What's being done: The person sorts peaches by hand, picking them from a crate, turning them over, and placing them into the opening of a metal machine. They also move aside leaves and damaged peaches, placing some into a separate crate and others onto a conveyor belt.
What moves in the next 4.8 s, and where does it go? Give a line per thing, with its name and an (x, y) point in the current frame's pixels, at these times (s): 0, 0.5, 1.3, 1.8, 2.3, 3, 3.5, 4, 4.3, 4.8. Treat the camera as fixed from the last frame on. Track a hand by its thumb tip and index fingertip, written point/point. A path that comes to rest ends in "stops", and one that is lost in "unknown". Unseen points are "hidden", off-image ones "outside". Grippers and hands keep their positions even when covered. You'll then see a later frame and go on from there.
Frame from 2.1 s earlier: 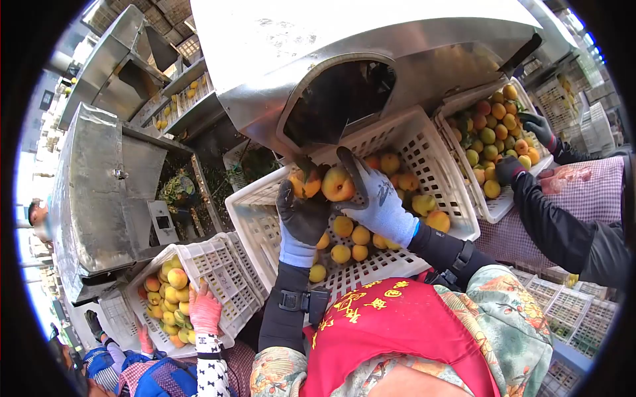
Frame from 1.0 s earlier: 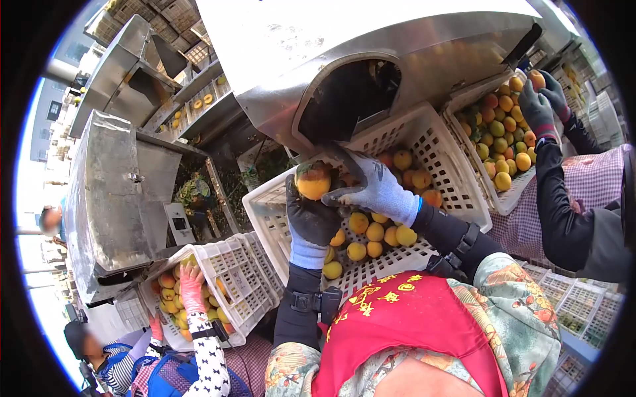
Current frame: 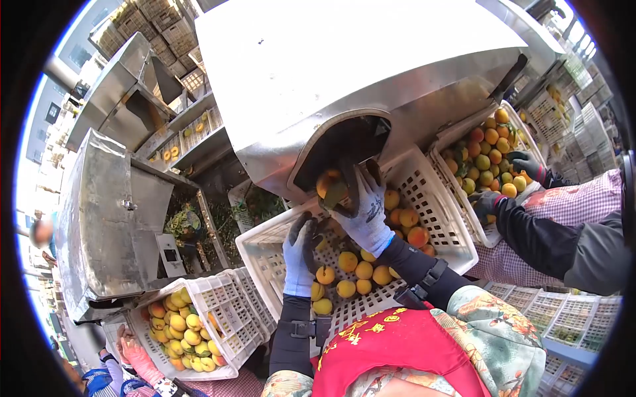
yellow peach: hidden hidden (339, 219) (324, 166) hidden hidden hidden hidden hidden hidden
yellow peach: hidden hidden (310, 221) (304, 218) (315, 214) (314, 149) hidden hidden hidden hidden
yellow-red peach: hidden hidden hidden hidden hidden hidden hidden (334, 236) (338, 220) (318, 154)
left hand: (308, 225)/(307, 215) (331, 251)/(321, 230) (290, 227)/(316, 208) (294, 227)/(303, 211) (294, 222)/(318, 207) (342, 245)/(335, 235) (352, 264)/(338, 245) (291, 237)/(314, 214) (285, 241)/(310, 210) (294, 238)/(312, 211)
right hand: (328, 208)/(343, 163) (353, 202)/(356, 180) (338, 241)/(338, 193) (322, 183)/(341, 147) (322, 250)/(332, 199) (317, 169)/(324, 131) (362, 240)/(368, 219) (344, 246)/(325, 221) (335, 244)/(340, 194) (320, 171)/(330, 135)

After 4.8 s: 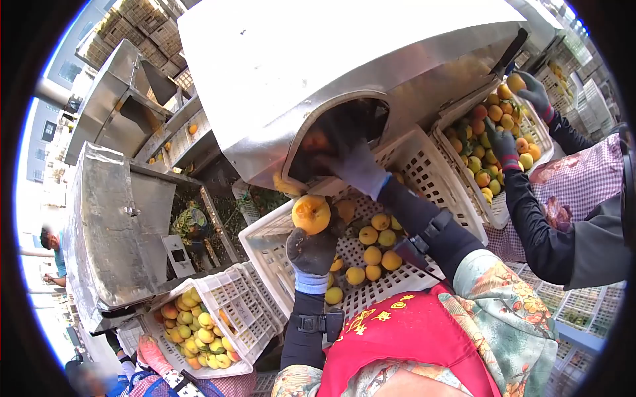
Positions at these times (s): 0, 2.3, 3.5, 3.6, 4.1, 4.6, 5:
yellow peach: hidden (314, 221) (327, 215) (329, 219) (325, 174) hidden hidden
left hand: (296, 231)/(314, 201) (306, 234)/(320, 204) (314, 227)/(310, 203) (316, 227)/(310, 202) (337, 222)/(340, 214) (371, 242)/(366, 228) (367, 244)/(357, 227)
right hand: (319, 159)/(327, 121) (354, 233)/(362, 200) (327, 243)/(334, 189) (326, 247)/(334, 188) (321, 190)/(334, 143) (374, 181)/(377, 165) (374, 192)/(384, 177)

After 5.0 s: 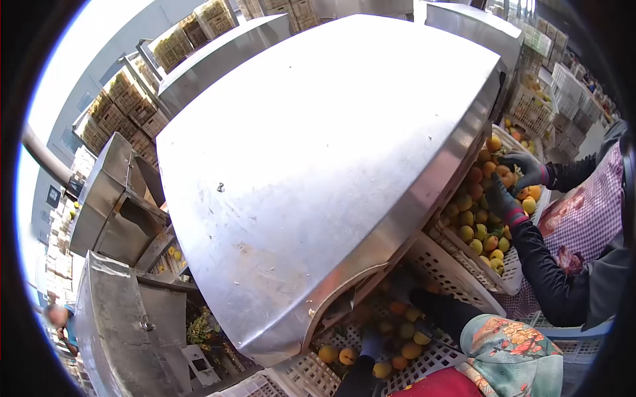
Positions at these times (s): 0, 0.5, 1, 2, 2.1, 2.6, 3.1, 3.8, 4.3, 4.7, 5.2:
yellow-orange peach: hidden (359, 337) (368, 364) hidden hidden hidden hidden hidden hidden hidden hidden
pink-yellow peach: hidden (339, 353) (337, 375) (317, 356) (317, 358) (342, 316) hidden hidden hidden hidden hidden
red-orange peach: hidden hidden hidden hidden hidden hidden hidden hidden (360, 372) (355, 385) (355, 377)
left hand: (388, 337)/(375, 323) (326, 358)/(353, 333) (318, 389)/(346, 357) (294, 364)/(316, 346) (293, 364)/(317, 350) (325, 342)/(338, 336) (368, 357)/(359, 343) (364, 339)/(362, 331) (346, 352)/(363, 344) (313, 364)/(350, 348) (325, 356)/(354, 339)
right hand: (387, 285)/(393, 268) (372, 338)/(367, 314) (369, 379)/(378, 345) (327, 342)/(328, 303) (333, 377)/(326, 344) (344, 333)/(352, 294) (342, 327)/(340, 296) (367, 333)/(365, 323) (373, 388)/(356, 369) (376, 390)/(372, 358) (359, 375)/(354, 334)

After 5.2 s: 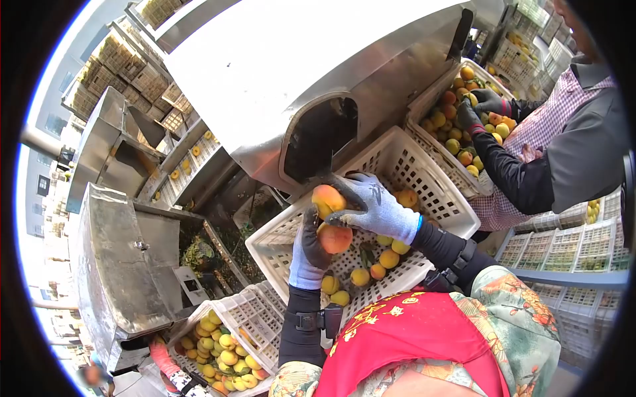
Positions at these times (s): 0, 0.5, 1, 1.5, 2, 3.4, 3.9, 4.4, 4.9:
yellow-red peach: (328, 200) (328, 169) hidden hidden hidden hidden hidden hidden hidden
red-orange peach: (335, 237) (342, 216) (331, 213) (327, 205) (325, 188) hidden hidden hidden hidden
yellow peach: hidden hidden hidden hidden hidden (353, 205) (329, 188) hidden hidden
yellow peach with leaf: hidden hidden hidden hidden hidden (345, 235) (331, 231) (317, 218) (320, 216)
left hand: (305, 207)/(333, 196) (310, 185)/(332, 174) (306, 204)/(325, 193) (308, 206)/(328, 194) (307, 196)/(326, 179) (359, 232)/(347, 211) (326, 215)/(324, 201) (289, 213)/(310, 196) (293, 211)/(316, 196)
right hand: (337, 219)/(331, 173) (323, 193)/(328, 146) (307, 152)/(312, 117) (326, 229)/(332, 176) (326, 211)/(327, 162) (355, 222)/(340, 189) (327, 212)/(327, 163) (302, 156)/(305, 120) (326, 239)/(317, 186)

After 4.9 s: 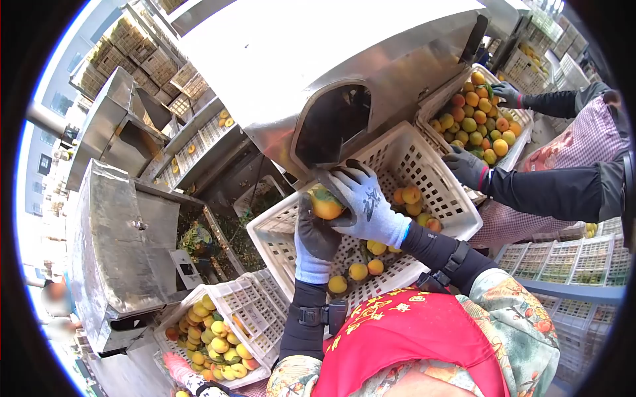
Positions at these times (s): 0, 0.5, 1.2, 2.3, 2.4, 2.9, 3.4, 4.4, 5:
yellow peach with leaf: (326, 201) (331, 165) hidden hidden hidden hidden hidden hidden hidden
orange peach: hidden hidden hidden (355, 206) (353, 207) (363, 199) (351, 181) hidden hidden
yellow-orange peach: hidden hidden hidden (353, 241) (350, 243) (355, 238) (344, 222) (325, 201) (334, 174)
left hand: (299, 195)/(324, 182) (342, 205)/(349, 197) (395, 240)/(391, 227) (344, 213)/(360, 210) (338, 213)/(358, 209) (351, 215)/(344, 187) (336, 198)/(324, 174) (316, 204)/(313, 187) (307, 184)/(324, 174)
right hand: (331, 226)/(326, 171) (327, 185)/(340, 139) (398, 231)/(395, 225) (375, 200)/(364, 198) (381, 201)/(368, 194) (378, 214)/(361, 178) (351, 204)/(358, 151) (333, 218)/(329, 173) (330, 200)/(344, 146)

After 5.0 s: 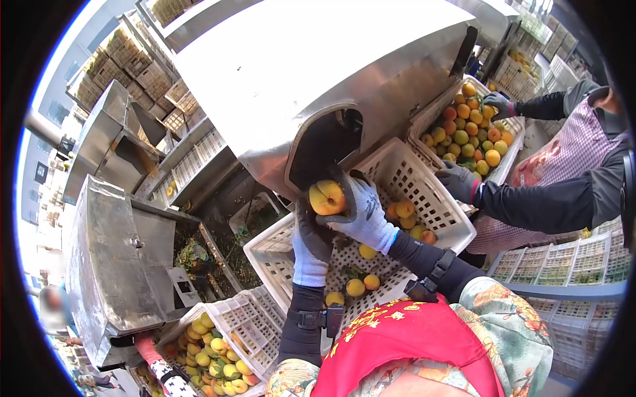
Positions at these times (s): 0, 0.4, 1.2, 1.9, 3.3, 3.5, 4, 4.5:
yellow-orange peach: (327, 197) (302, 138) hidden hidden hidden hidden hidden hidden
yellow-orange peach: hidden hidden (362, 219) (326, 173) hidden hidden hidden hidden
yellow peach: hidden hidden (343, 224) (310, 224) hidden hidden hidden hidden
left hand: (302, 206)/(318, 195) (376, 256)/(373, 238) (326, 221)/(348, 212) (287, 226)/(307, 207) (353, 267)/(341, 252) (356, 278)/(349, 262) (345, 247)/(347, 249) (346, 233)/(353, 228)
right hand: (324, 221)/(336, 168) (312, 162)/(319, 126) (366, 226)/(350, 194) (327, 193)/(336, 150) (337, 222)/(332, 191) (369, 251)/(362, 241) (362, 237)/(356, 228) (358, 237)/(352, 218)

